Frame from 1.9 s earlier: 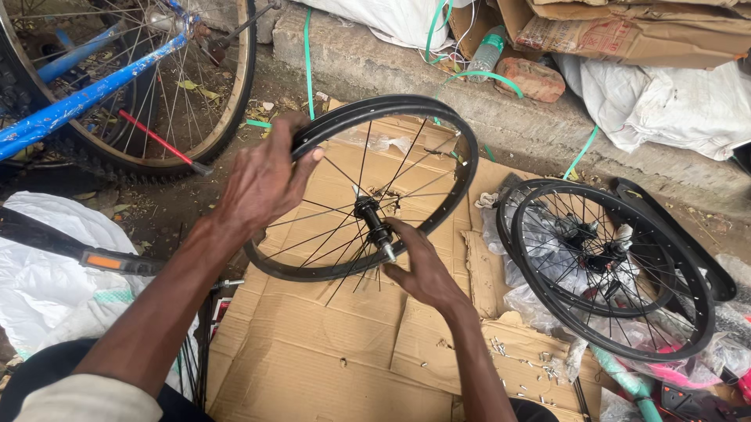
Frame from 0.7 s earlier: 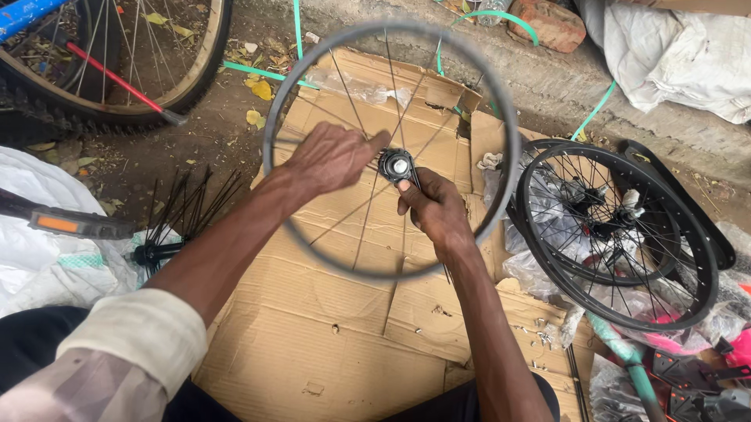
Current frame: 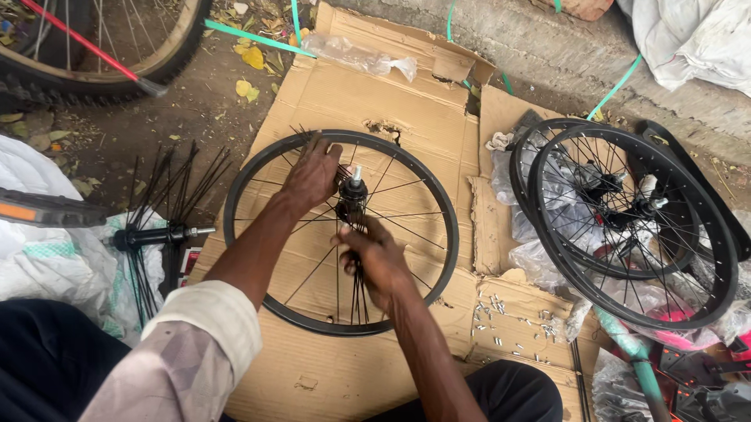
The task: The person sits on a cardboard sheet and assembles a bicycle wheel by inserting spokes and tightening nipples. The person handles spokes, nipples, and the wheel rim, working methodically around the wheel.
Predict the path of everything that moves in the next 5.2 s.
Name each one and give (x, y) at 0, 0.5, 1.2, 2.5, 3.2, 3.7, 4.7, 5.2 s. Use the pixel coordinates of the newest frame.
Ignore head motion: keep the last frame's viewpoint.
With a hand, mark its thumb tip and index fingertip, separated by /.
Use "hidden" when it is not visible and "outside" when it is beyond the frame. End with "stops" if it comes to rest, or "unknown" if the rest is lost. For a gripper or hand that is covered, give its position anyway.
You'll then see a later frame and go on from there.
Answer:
black spoked bicycle wheel: (341, 231) (343, 229) (342, 229) (339, 221) stops
handful of small silver spoke nipples: (481, 314) (481, 314) (481, 314) (481, 314) (481, 314) hidden hidden (505, 307)
left hand: (322, 164)/(344, 134) (347, 206)/(326, 199) (325, 191)/(326, 178) (397, 245)/(372, 252) (419, 276)/(425, 270) (432, 266)/(419, 281) (434, 260)/(434, 261) (433, 260)/(431, 262)
right hand: (344, 231)/(343, 220) (354, 258)/(360, 248) (354, 257)/(356, 248) (451, 258)/(449, 248) (456, 244)/(445, 239) (480, 265)/(480, 250) (478, 299)/(480, 306) (488, 290)/(488, 283)

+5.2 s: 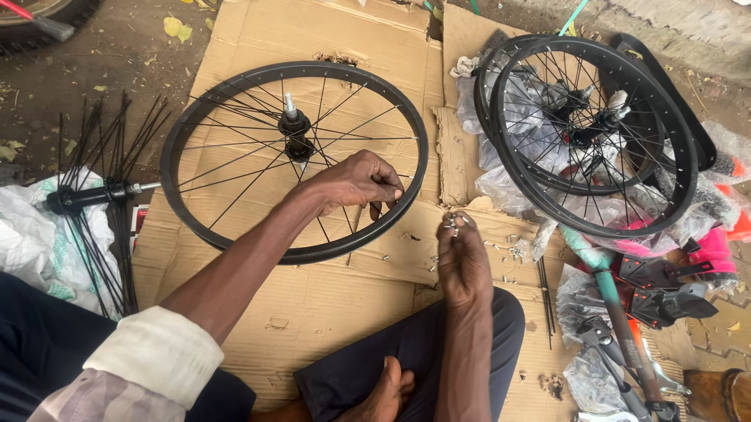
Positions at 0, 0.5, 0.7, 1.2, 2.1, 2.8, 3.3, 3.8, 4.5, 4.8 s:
handful of small silver spoke nipples: (454, 224) (420, 231) (416, 212) (431, 221) (431, 217) (426, 215) (425, 216) (416, 226) (411, 242) (415, 239)
left hand: (399, 197)/(398, 199) (396, 199)/(396, 200) (397, 198)/(396, 200) (397, 201)/(396, 203) (397, 202)/(397, 203) (400, 189)/(406, 171) (397, 196)/(407, 165) (404, 185)/(404, 166) (407, 182)/(410, 175) (390, 211)/(389, 215)
right hand: (458, 222)/(458, 215) (432, 213)/(425, 210) (419, 210)/(418, 202) (403, 211)/(409, 211) (402, 209)/(412, 205) (403, 200)/(404, 198) (404, 201)/(404, 202) (421, 198)/(419, 197) (412, 213)/(409, 219) (417, 205)/(415, 213)

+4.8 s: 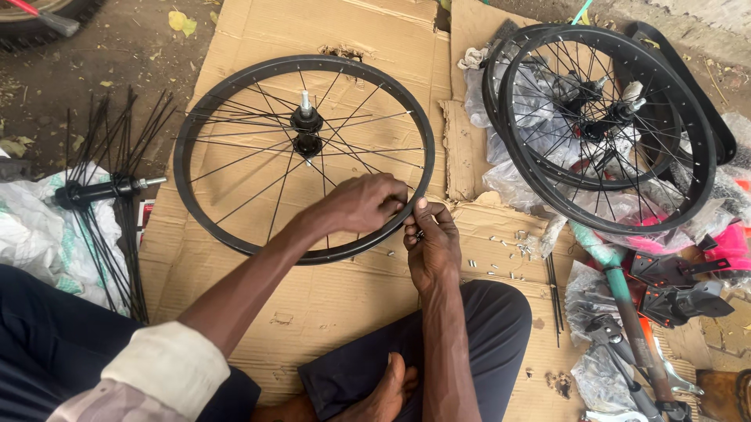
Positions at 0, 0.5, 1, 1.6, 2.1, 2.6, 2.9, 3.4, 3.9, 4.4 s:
handful of small silver spoke nipples: (420, 234) (426, 231) (433, 228) (432, 229) (432, 225) (434, 231) (437, 228) (430, 225) stops
left hand: (396, 206)/(395, 210) (402, 200)/(395, 205) (404, 204)/(396, 206) (403, 199)/(397, 203) (403, 204)/(399, 205) (405, 205)/(399, 205) (403, 207)/(400, 205) (405, 195)/(415, 176) (410, 196)/(422, 167) (404, 195)/(415, 169)
right hand: (423, 200)/(421, 208) (424, 208)/(424, 205) (407, 217)/(413, 215) (412, 214)/(434, 205) (415, 208)/(437, 201) (412, 213)/(435, 208) (409, 215)/(426, 207) (409, 211)/(410, 211) stops

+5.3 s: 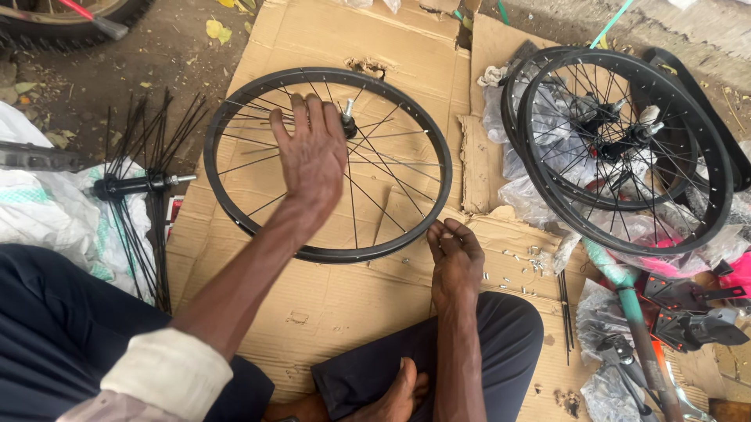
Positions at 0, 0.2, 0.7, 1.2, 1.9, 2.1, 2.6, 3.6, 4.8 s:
handful of small silver spoke nipples: hidden hidden hidden hidden hidden hidden (444, 221) (443, 215) (453, 238)
left hand: (320, 134)/(321, 114) (331, 125)/(319, 126) (325, 137)/(311, 140) (308, 131)/(311, 125) (355, 163)/(350, 160) (388, 188)/(364, 183) (409, 218)/(408, 211) (406, 220)/(398, 227) (419, 210)/(417, 201)
right hand: (445, 234)/(446, 224) (443, 228)/(445, 228) (432, 215)/(426, 220) (434, 213)/(429, 216) (436, 207)/(431, 210) (438, 205)/(435, 207) (446, 191)/(444, 194) (446, 188)/(450, 190) (428, 224)/(435, 223)

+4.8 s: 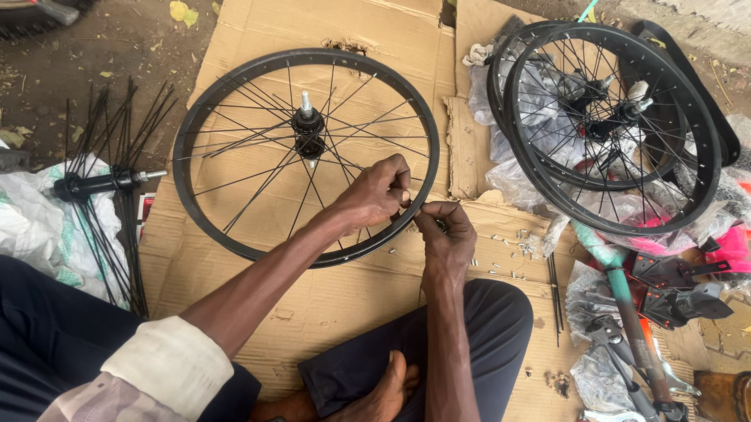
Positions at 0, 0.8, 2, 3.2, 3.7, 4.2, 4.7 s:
left hand: (406, 197)/(403, 189) (399, 200)/(402, 192) (414, 204)/(420, 179) (414, 199)/(416, 177) (399, 183)/(404, 173) (408, 198)/(412, 192) (407, 206)/(412, 195)
right hand: (415, 212)/(422, 211) (418, 214)/(426, 211) (419, 208)/(417, 208) (426, 208)/(431, 200) (441, 212)/(441, 204) (433, 210)/(430, 200) (424, 216)/(425, 209)

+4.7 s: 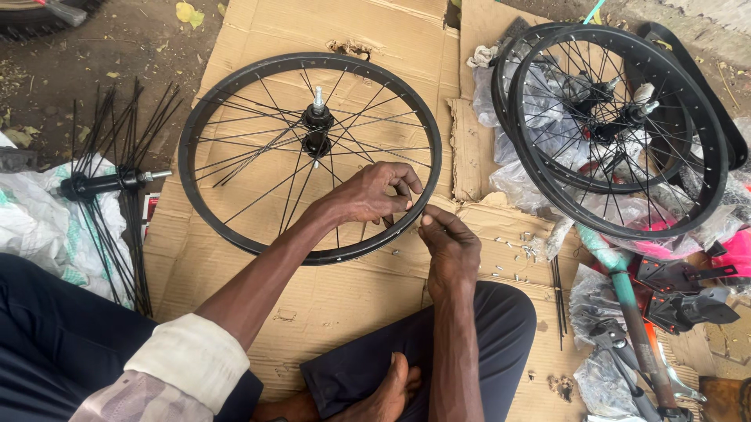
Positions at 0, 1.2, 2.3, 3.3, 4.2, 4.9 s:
black spoked bicycle wheel: (310, 158) (310, 157) (310, 156) (310, 157) (304, 162) (323, 173)
left hand: (410, 207)/(415, 196) (414, 203)/(415, 195) (427, 199)/(423, 168) (351, 142)/(360, 109) (292, 125)/(292, 118) (306, 154)/(313, 129)
right hand: (427, 218)/(428, 210) (417, 213)/(424, 211) (421, 205)/(418, 207) (419, 206)/(419, 207) (406, 203)/(415, 187) (433, 200)/(445, 192)

